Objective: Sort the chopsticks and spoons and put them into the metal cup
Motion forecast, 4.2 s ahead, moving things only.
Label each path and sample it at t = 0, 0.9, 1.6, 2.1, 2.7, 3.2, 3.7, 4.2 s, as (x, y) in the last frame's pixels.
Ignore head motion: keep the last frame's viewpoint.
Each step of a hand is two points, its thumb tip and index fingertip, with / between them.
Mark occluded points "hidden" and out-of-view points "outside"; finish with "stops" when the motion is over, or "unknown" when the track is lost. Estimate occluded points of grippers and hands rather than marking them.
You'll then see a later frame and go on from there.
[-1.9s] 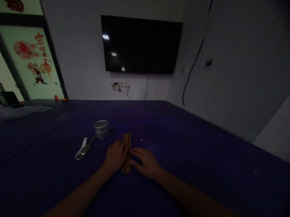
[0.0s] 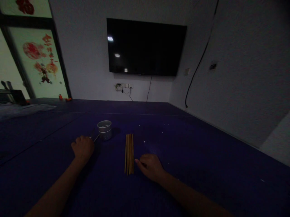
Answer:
metal spoon: hidden (142, 156) (143, 159) (135, 161) (142, 148) (142, 154) (140, 154) (136, 154)
left hand: (90, 141)/(87, 142) (133, 156)/(135, 155) (133, 159)/(133, 161) (136, 165)/(133, 162) (134, 163)/(138, 156) stops
right hand: (136, 160)/(141, 169) (137, 159)/(135, 164) (142, 161)/(137, 161) (136, 159)/(135, 164) (144, 150)/(144, 156) (143, 151)/(143, 156) (139, 153)/(137, 154) (138, 157)/(135, 157)

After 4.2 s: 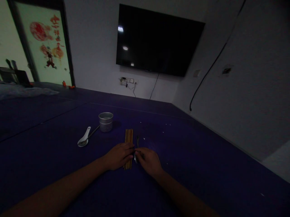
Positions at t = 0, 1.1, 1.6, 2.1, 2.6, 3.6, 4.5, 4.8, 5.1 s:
long metal spoon: (91, 135) (91, 135) (91, 135) (95, 124) (125, 126) (145, 149) (148, 143) (144, 144) (144, 145)
left hand: (133, 158)/(136, 153) (112, 138)/(111, 140) (92, 131)/(92, 132) (91, 131)/(91, 132) (111, 132)/(114, 128) (136, 151)/(138, 147) (136, 160)/(141, 157) (133, 159)/(141, 157) (134, 159)/(141, 158)
right hand: (136, 152)/(133, 152) (137, 151)/(134, 154) (137, 152)/(133, 155) (137, 152)/(134, 156) (139, 148)/(136, 145) (142, 149)/(138, 151) (141, 145)/(140, 151) (140, 147)/(139, 152) (140, 149)/(139, 153)

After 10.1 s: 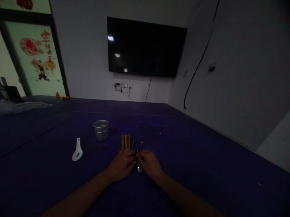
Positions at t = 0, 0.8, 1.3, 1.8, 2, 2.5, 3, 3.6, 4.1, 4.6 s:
white ceramic soup spoon: (78, 151) (78, 151) (95, 148) (116, 145) (138, 156) (140, 150) (147, 144) (145, 148) (144, 151) (145, 159)
left hand: (135, 163)/(138, 164) (100, 138)/(97, 138) (79, 144)/(79, 145) (118, 152)/(122, 150) (137, 173)/(146, 171) (133, 159)/(139, 152) (132, 155)/(134, 156) (131, 156)/(133, 159) (132, 156)/(132, 159) (128, 150)/(129, 150)
right hand: (137, 155)/(136, 159) (137, 155)/(134, 158) (137, 155)/(135, 158) (135, 158)/(132, 147) (139, 162)/(133, 149) (140, 153)/(137, 152) (145, 149)/(147, 151) unknown

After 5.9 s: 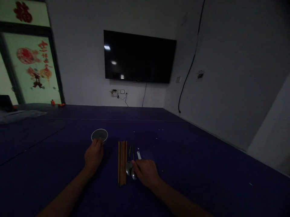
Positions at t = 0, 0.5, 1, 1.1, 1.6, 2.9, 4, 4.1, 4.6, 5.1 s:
metal cup: (99, 138) (133, 156) (155, 142) (157, 142) (156, 144) (152, 147) stops
left hand: (102, 143)/(103, 141) (124, 166)/(130, 164) (124, 161)/(129, 159) (124, 161)/(128, 159) (124, 160)/(126, 161) (124, 158)/(118, 165) (119, 159)/(118, 164) (119, 160)/(118, 165) (117, 160)/(114, 163) (117, 162)/(113, 163)
right hand: (133, 162)/(135, 170) (135, 161)/(142, 142) (147, 147)/(159, 141) (149, 146)/(161, 141) (149, 149)/(161, 143) (127, 177)/(128, 179) (128, 172)/(130, 175) stops

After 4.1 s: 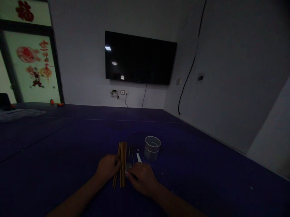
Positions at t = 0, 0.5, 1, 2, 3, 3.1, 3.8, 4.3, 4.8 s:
pair of wooden chopsticks: (117, 165) (114, 165) (112, 165) (115, 155) (135, 161) (136, 164) (140, 170) (141, 183) (147, 180)
left hand: (118, 161)/(117, 166) (116, 161)/(113, 164) (116, 163)/(112, 165) (111, 162)/(111, 159) (126, 163)/(125, 165) (127, 166)/(126, 167) (128, 172)/(127, 170) (130, 179)/(129, 170) (126, 169)/(125, 171)
right hand: (127, 173)/(129, 178) (128, 173)/(129, 178) (128, 174)/(129, 177) (127, 173)/(129, 178) (129, 170)/(127, 173) (129, 171)/(126, 173) (129, 177)/(126, 162) (132, 182)/(125, 167) (133, 173)/(128, 172)

